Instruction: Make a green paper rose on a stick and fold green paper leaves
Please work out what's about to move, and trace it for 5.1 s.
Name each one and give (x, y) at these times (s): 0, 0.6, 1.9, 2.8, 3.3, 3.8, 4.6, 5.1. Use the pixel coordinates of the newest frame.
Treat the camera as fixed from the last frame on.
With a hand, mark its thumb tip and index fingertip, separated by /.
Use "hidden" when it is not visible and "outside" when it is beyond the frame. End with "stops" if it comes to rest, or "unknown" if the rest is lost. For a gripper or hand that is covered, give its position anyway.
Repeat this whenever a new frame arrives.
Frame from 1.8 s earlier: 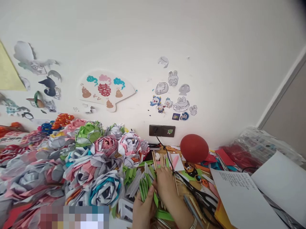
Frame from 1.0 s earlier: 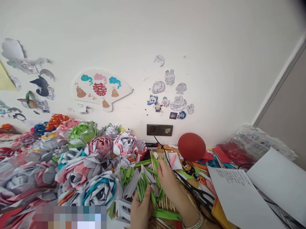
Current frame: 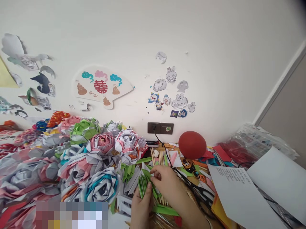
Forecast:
bundle of folded green paper strips: (143, 184) (145, 184) (166, 200) (147, 185) (141, 183) (140, 183) (143, 185) (155, 190)
folded white paper strip: hidden hidden hidden (149, 166) (147, 173) (147, 170) (147, 174) (162, 187)
left hand: (152, 183)/(151, 181) (152, 183)/(154, 193) (170, 205)/(175, 213) (151, 184)/(156, 182) (148, 180)/(148, 191) (147, 180)/(146, 195) (150, 181)/(151, 191) (162, 189)/(165, 203)

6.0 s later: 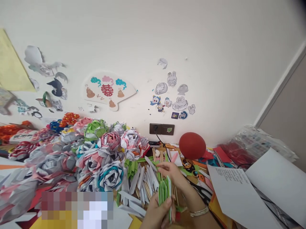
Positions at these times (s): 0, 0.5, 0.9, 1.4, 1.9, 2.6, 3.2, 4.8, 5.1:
bundle of folded green paper strips: (165, 193) (161, 194) (154, 183) (152, 185) (156, 185) (160, 186) (166, 187) (164, 188) (167, 195)
folded green paper strip: hidden hidden (157, 166) (162, 174) (159, 171) (164, 175) hidden hidden hidden
left hand: (169, 196)/(173, 200) (162, 201)/(171, 203) (156, 183)/(162, 183) (160, 180)/(160, 186) (164, 184)/(162, 191) (167, 188)/(167, 199) (174, 193)/(171, 201) (172, 192)/(170, 200) (166, 186)/(173, 199)
right hand: (158, 168)/(154, 166) (148, 161)/(150, 159) (157, 155)/(156, 156) (163, 170)/(159, 167) (160, 177)/(162, 178) (161, 179)/(161, 178) (170, 173)/(167, 175) (160, 187)/(162, 187) (166, 178)/(169, 182)

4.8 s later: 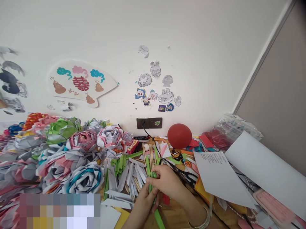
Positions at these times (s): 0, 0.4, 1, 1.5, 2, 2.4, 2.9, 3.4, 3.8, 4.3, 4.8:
bundle of folded green paper strips: (153, 181) (155, 187) (155, 179) (154, 188) (157, 187) (156, 188) (156, 186) (154, 181) (154, 187) (155, 176) (157, 176)
left hand: (160, 183)/(159, 191) (154, 179)/(162, 189) (156, 180)/(159, 188) (154, 185)/(161, 194) (155, 181)/(161, 189) (156, 178)/(162, 186) (156, 180)/(158, 192) (158, 182)/(160, 185) (157, 181)/(160, 189) (156, 181)/(160, 177) (157, 181)/(160, 183)
right hand: (149, 180)/(151, 180) (154, 171)/(158, 174) (156, 172)/(155, 173) (157, 177)/(153, 176) (160, 175)/(156, 176) (159, 174)/(156, 175) (159, 175)/(156, 176) (157, 173)/(149, 165) (155, 174)/(156, 175) (155, 170)/(153, 171) (155, 169)/(156, 175)

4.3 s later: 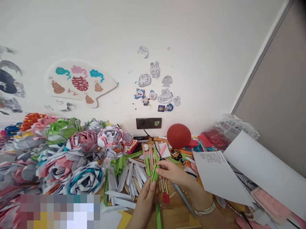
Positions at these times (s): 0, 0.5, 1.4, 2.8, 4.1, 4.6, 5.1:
bundle of folded green paper strips: (154, 176) (156, 176) (158, 178) (142, 176) (169, 187) (172, 191) (191, 179)
left hand: (156, 180)/(159, 177) (157, 181)/(160, 182) (159, 181)/(161, 183) (145, 180)/(147, 181) (172, 195)/(170, 202) (175, 196)/(175, 204) (190, 193)/(191, 204)
right hand: (154, 170)/(153, 171) (155, 169)/(156, 174) (158, 176)/(155, 180) (168, 184)/(165, 188) (170, 194)/(169, 202) (173, 199)/(175, 193) (189, 192)/(185, 191)

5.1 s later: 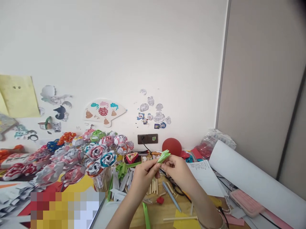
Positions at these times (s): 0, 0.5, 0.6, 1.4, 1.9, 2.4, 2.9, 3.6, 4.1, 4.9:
bundle of folded green paper strips: (163, 158) (165, 155) (166, 156) (171, 157) (173, 155) (172, 157) (173, 153) (172, 151) (170, 152) (168, 154)
left hand: (160, 164)/(163, 173) (162, 160)/(163, 177) (161, 161)/(166, 171) (159, 171)/(165, 159) (162, 169)/(168, 156) (163, 167)/(170, 158) (166, 169)/(166, 151) (168, 174)/(167, 154) (166, 174)/(165, 152) (168, 175)/(169, 154)
right hand: (161, 165)/(160, 165) (161, 164)/(161, 164) (161, 165)/(160, 165) (163, 165)/(165, 169) (167, 162)/(167, 167) (168, 164)/(169, 172) (168, 159)/(167, 162) (169, 157)/(170, 165) (169, 158)/(168, 167) (169, 162)/(167, 170)

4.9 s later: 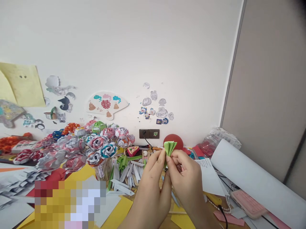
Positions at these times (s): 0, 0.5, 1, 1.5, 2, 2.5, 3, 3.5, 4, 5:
bundle of folded green paper strips: (169, 149) (163, 152) (158, 154) (157, 154) (155, 159) (164, 161) (162, 167) (164, 172) (167, 152) (176, 149)
left hand: (168, 170)/(170, 149) (161, 158)/(163, 158) (158, 158)/(160, 171) (158, 158)/(157, 171) (159, 163)/(156, 175) (161, 157)/(162, 164) (162, 159)/(161, 165) (167, 164)/(162, 171) (167, 160)/(169, 158) (164, 161)/(171, 147)
right hand: (170, 156)/(168, 165) (169, 157)/(167, 167) (167, 160)/(162, 167) (168, 161)/(161, 165) (165, 165)/(160, 175) (165, 160)/(168, 165) (163, 163)/(168, 169) (164, 169)/(167, 172) (165, 154)/(166, 155) (167, 152)/(168, 153)

